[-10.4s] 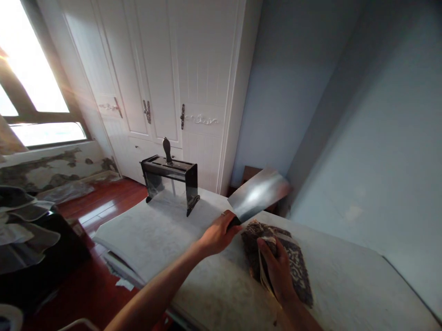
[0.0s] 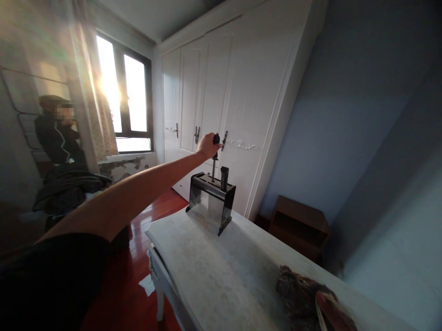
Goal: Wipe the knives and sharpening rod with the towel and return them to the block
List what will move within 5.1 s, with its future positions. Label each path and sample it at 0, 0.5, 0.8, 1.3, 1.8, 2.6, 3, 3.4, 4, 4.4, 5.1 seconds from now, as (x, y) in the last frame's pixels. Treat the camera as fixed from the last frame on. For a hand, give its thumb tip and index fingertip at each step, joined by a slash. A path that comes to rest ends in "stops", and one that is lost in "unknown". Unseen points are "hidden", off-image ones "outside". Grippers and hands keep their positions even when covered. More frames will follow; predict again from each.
steel sharpening rod with black handle: (214, 165) (223, 132) (280, 101) (321, 248) (325, 290) (336, 297) (337, 290) (327, 273) (337, 281) (343, 290) (328, 272)
brown patterned towel: hidden hidden (308, 314) (327, 323) (330, 330) (318, 316) (320, 310) (318, 307) (314, 303) stops
left hand: (220, 146)/(218, 144) (241, 105)/(243, 95) (290, 110)/(305, 86) (325, 250)/(318, 235) (308, 299)/(300, 287) (288, 286)/(287, 283) (294, 282)/(294, 281) (297, 277)/(295, 281) (298, 281)/(299, 283) (294, 277)/(293, 282) (290, 268)/(288, 275)

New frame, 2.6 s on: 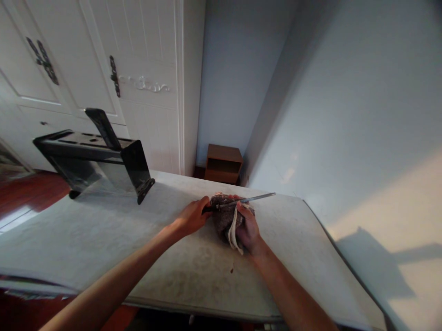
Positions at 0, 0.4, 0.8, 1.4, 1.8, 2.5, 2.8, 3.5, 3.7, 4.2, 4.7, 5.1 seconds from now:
steel sharpening rod with black handle: (238, 202) (239, 197) (233, 190) (238, 192) (241, 196) (233, 189) (236, 192) (241, 198) (239, 194) (238, 191) (240, 197) (238, 194)
left hand: (210, 213)/(209, 212) (213, 208)/(214, 207) (214, 204)/(214, 207) (215, 206)/(217, 207) (212, 205)/(213, 208) (209, 201)/(210, 206) (209, 203)/(210, 203) (212, 210)/(210, 207) (212, 208)/(209, 205) (210, 206)/(214, 206) (209, 212)/(208, 208) (209, 212)/(206, 206)

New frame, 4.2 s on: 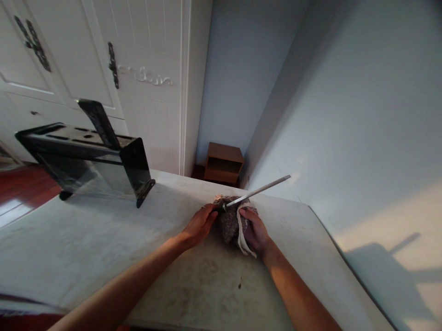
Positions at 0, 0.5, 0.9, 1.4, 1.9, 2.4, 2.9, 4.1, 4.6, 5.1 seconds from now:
steel sharpening rod with black handle: (246, 197) (248, 203) (245, 199) (248, 203) (246, 199) (246, 199) (247, 201) (235, 188) (254, 209) (259, 223)
left hand: (216, 212)/(220, 212) (214, 218)/(213, 214) (214, 218)/(211, 212) (215, 217)/(215, 211) (215, 216)/(218, 211) (216, 216)/(217, 211) (215, 217)/(217, 213) (217, 212)/(217, 217) (217, 220)/(218, 221) (217, 221)/(220, 220)
right hand: (240, 212)/(237, 210) (237, 213)/(236, 209) (236, 213)/(236, 211) (235, 214)/(236, 212) (235, 213)/(236, 210) (235, 214)/(236, 211) (235, 214)/(236, 211) (240, 211)/(233, 210) (235, 217)/(231, 212) (235, 222)/(231, 215)

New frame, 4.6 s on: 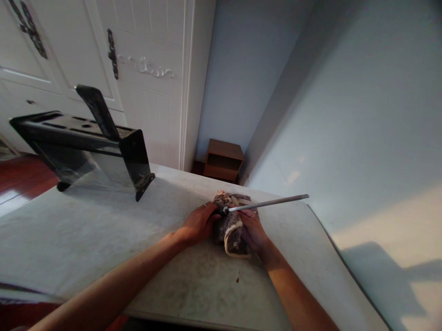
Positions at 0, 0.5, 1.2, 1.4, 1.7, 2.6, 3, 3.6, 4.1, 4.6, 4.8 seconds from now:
steel sharpening rod with black handle: (254, 206) (259, 220) (252, 204) (254, 213) (254, 217) (248, 198) (248, 194) (253, 202) (255, 210) (254, 210) (252, 205)
left hand: (217, 215)/(218, 217) (217, 216)/(220, 216) (217, 211)/(216, 208) (216, 212)/(216, 210) (214, 212)/(216, 210) (218, 215)/(215, 217) (217, 208)/(216, 216) (217, 215)/(216, 211) (215, 216)/(215, 211) (216, 215)/(215, 210) (217, 214)/(219, 207)

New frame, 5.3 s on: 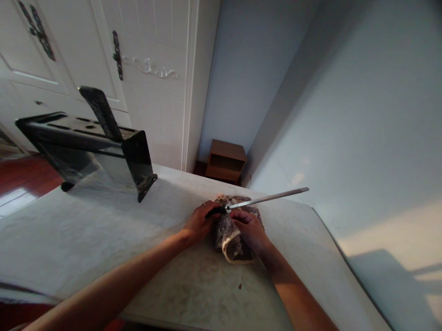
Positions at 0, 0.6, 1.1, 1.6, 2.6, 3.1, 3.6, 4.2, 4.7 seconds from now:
steel sharpening rod with black handle: (253, 201) (256, 204) (254, 207) (254, 207) (251, 197) (250, 206) (251, 211) (253, 215) (256, 214)
right hand: (230, 221)/(229, 217) (243, 209)/(239, 209) (234, 215)/(233, 207) (232, 215)/(231, 212) (238, 214)/(241, 209) unknown

